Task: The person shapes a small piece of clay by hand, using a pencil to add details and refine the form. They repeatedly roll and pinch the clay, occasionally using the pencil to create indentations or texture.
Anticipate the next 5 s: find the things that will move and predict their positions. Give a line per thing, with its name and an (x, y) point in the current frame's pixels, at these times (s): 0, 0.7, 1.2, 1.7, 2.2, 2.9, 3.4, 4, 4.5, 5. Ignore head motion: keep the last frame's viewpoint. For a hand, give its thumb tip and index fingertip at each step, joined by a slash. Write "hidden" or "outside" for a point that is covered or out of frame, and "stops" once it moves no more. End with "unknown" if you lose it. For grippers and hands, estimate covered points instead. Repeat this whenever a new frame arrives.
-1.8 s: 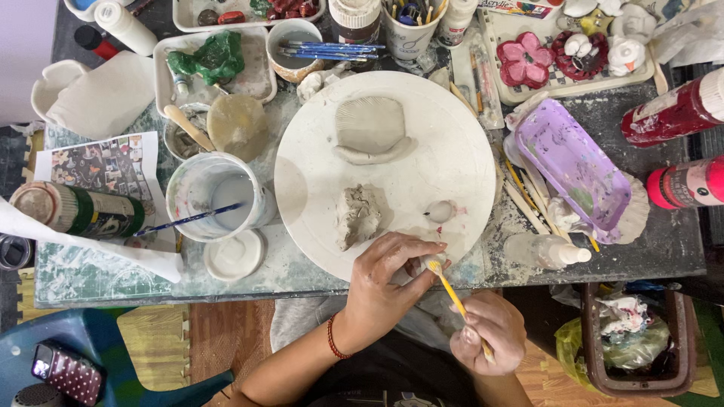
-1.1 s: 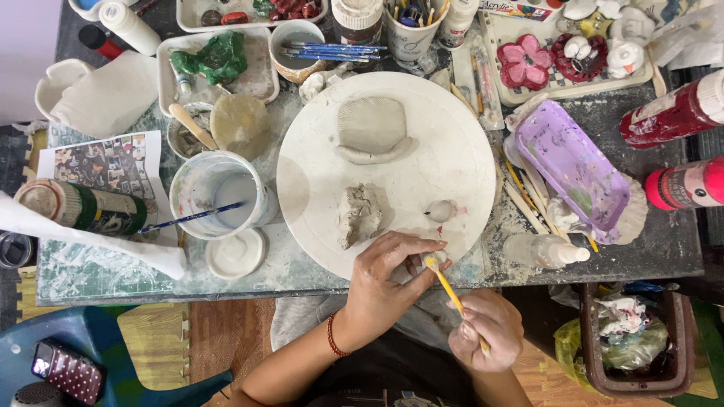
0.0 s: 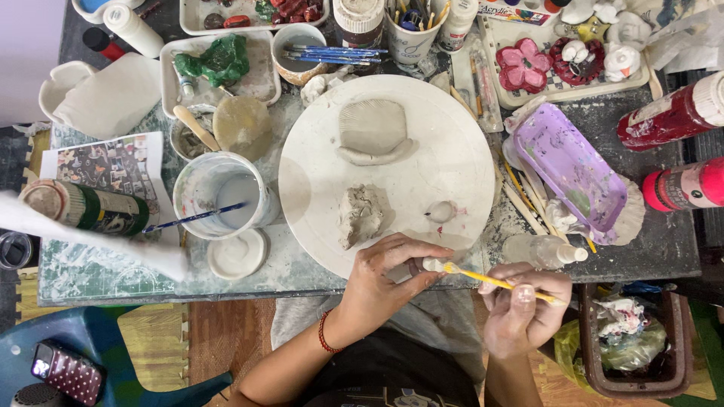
yellow pencil-like sculpting tool: (502, 284) (499, 278) (502, 280) (500, 288) (490, 293) (451, 307) (454, 310) (500, 288) (512, 288) (500, 281)
right hand: (525, 287)/(528, 278) (524, 275)/(519, 270) (528, 278)/(523, 275) (522, 288)/(523, 278) (508, 297)/(515, 283) (454, 314)/(468, 322) (456, 320)/(477, 328) (515, 298)/(518, 289) (527, 295)/(528, 280) (514, 286)/(513, 275)

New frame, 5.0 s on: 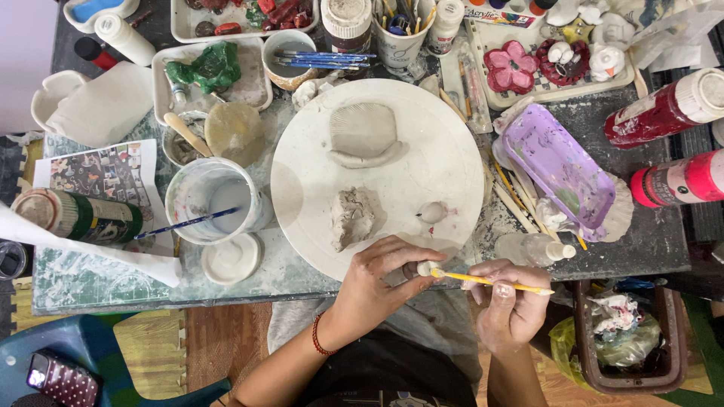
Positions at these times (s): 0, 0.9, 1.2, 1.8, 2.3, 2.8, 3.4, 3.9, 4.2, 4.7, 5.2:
yellow pencil-like sculpting tool: (491, 282) (491, 282) (502, 287) (510, 282) (503, 277) (491, 272) (487, 262) (490, 266) (489, 266) (485, 263) (480, 271)
small piece of grey clay: (428, 268) (428, 269) (428, 270) (427, 269) (425, 265) (426, 264) (434, 266) (440, 275) (439, 277) (436, 281) (431, 284)
left hand: (434, 285)/(440, 255) (432, 283)/(439, 256) (433, 283)/(439, 256) (426, 279)/(439, 256) (430, 277)/(437, 249) (425, 280)/(438, 242) (428, 289)/(435, 235) (427, 293)/(438, 254) (428, 292)/(440, 258) (424, 286)/(437, 249) (424, 290)/(438, 246)
right hand: (504, 287)/(504, 275) (504, 285)/(503, 274) (517, 289)/(510, 275) (527, 284)/(526, 275) (524, 305)/(515, 281) (425, 285)/(451, 263) (439, 274)/(481, 278) (448, 283)/(489, 285) (452, 285)/(485, 285) (455, 288)/(480, 282) (434, 296)/(476, 285)

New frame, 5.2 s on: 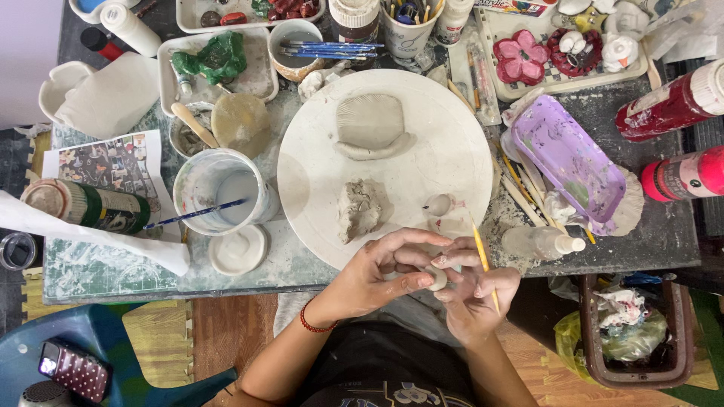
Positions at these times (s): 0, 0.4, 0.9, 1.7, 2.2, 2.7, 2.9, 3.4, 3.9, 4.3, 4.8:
yellow pencil-like sculpting tool: (485, 266) (486, 270) (484, 275) (500, 278) (489, 268) (491, 272) (497, 279) (507, 294) (503, 273) (501, 296) (485, 302)
left hand: (428, 284)/(443, 240) (428, 297)/(442, 248) (431, 313)/(451, 245) (439, 294)/(445, 266) (434, 297)/(446, 269) (431, 296)/(447, 273) (429, 295)/(445, 269) (434, 290)/(445, 267) (436, 291)/(446, 267) (434, 284)/(444, 263) (427, 280)/(440, 256)
right hand: (438, 290)/(481, 280) (433, 294)/(479, 288) (422, 308)/(469, 303) (429, 296)/(469, 306) (450, 300)/(482, 294) (446, 298)/(484, 297) (447, 301)/(486, 300) (452, 302)/(487, 307) (445, 302)/(484, 295) (455, 319)/(476, 312) (439, 307)/(457, 307)

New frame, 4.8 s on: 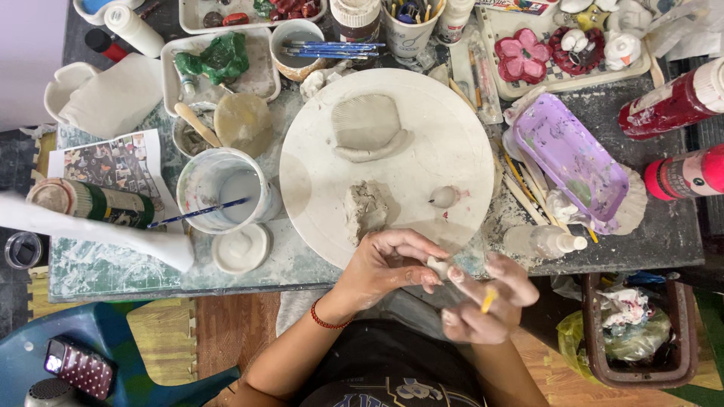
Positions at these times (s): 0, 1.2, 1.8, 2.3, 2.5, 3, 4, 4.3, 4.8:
yellow pencil-like sculpting tool: (488, 301) (507, 286) (493, 300) (485, 315) (490, 330) (482, 336) (498, 271) (502, 253) (495, 280)
left hand: (429, 278)/(442, 254) (441, 281)/(456, 245) (438, 276)/(451, 249) (434, 280)/(451, 240) (433, 276)/(448, 241) (428, 274)/(448, 250) (429, 262)/(443, 243) (434, 271)/(448, 228) (448, 265)/(457, 243)
right hand: (441, 306)/(459, 306) (446, 269)/(477, 301) (440, 264)/(464, 288) (433, 275)/(462, 295) (424, 284)/(450, 294) (421, 294)/(452, 316) (428, 302)/(454, 308) (433, 281)/(478, 291) (443, 264)/(477, 305)

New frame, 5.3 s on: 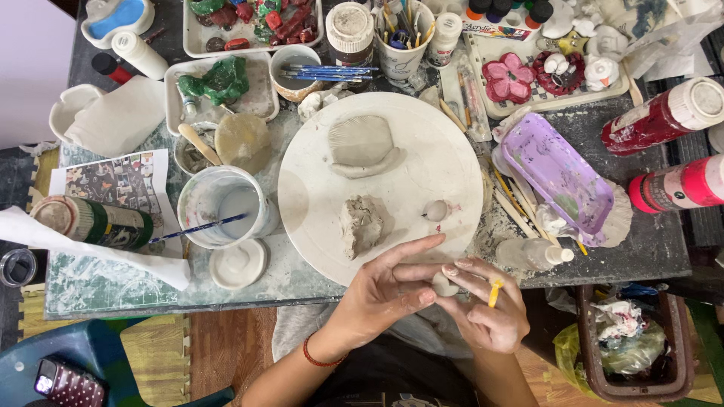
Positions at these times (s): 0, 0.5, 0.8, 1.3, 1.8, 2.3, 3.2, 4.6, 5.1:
yellow pencil-like sculpting tool: (494, 294) (489, 298) (490, 297) (522, 289) (509, 291) (504, 291) (490, 295) stops
small piece of grey clay: (445, 284) (439, 290) (439, 292) (431, 278) stops
left hand: (432, 298)/(438, 241) (435, 300)/(446, 253) (431, 309)/(448, 264) (431, 295)/(434, 249) (434, 284)/(446, 252) (440, 292)/(446, 259) (435, 288)/(446, 249) stops
right hand: (431, 294)/(476, 319) (428, 289)/(477, 321) (428, 297)/(480, 325) (512, 308)/(505, 291) (499, 289)/(515, 283) (500, 283)/(510, 279) (477, 284)/(492, 283) (476, 284)/(489, 284) (469, 283)/(487, 282)

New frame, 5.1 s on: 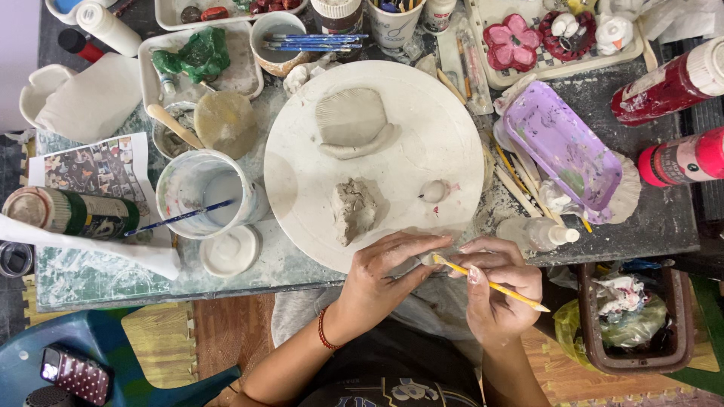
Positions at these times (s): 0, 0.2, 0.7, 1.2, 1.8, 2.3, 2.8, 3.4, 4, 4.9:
yellow pencil-like sculpting tool: (491, 285) (490, 285) (491, 289) (504, 288) (492, 288) (502, 289) (518, 273) (503, 269) (509, 297) (499, 291)
left hand: (437, 273)/(447, 237) (435, 274)/(446, 236) (432, 273)/(446, 236) (434, 272)/(444, 239) (431, 274)/(444, 238) (435, 274)/(445, 238) (432, 273)/(443, 233) (433, 279)/(443, 237) (432, 273)/(440, 252) (430, 277)/(444, 249)
right hand: (470, 268)/(489, 267) (472, 268)/(487, 269) (471, 271)/(486, 273) (485, 269)/(496, 272) (470, 268)/(474, 278) (485, 269)/(494, 276) (490, 265)/(491, 270) (439, 272)/(479, 278) (497, 293)/(511, 286) (477, 280)/(499, 277)

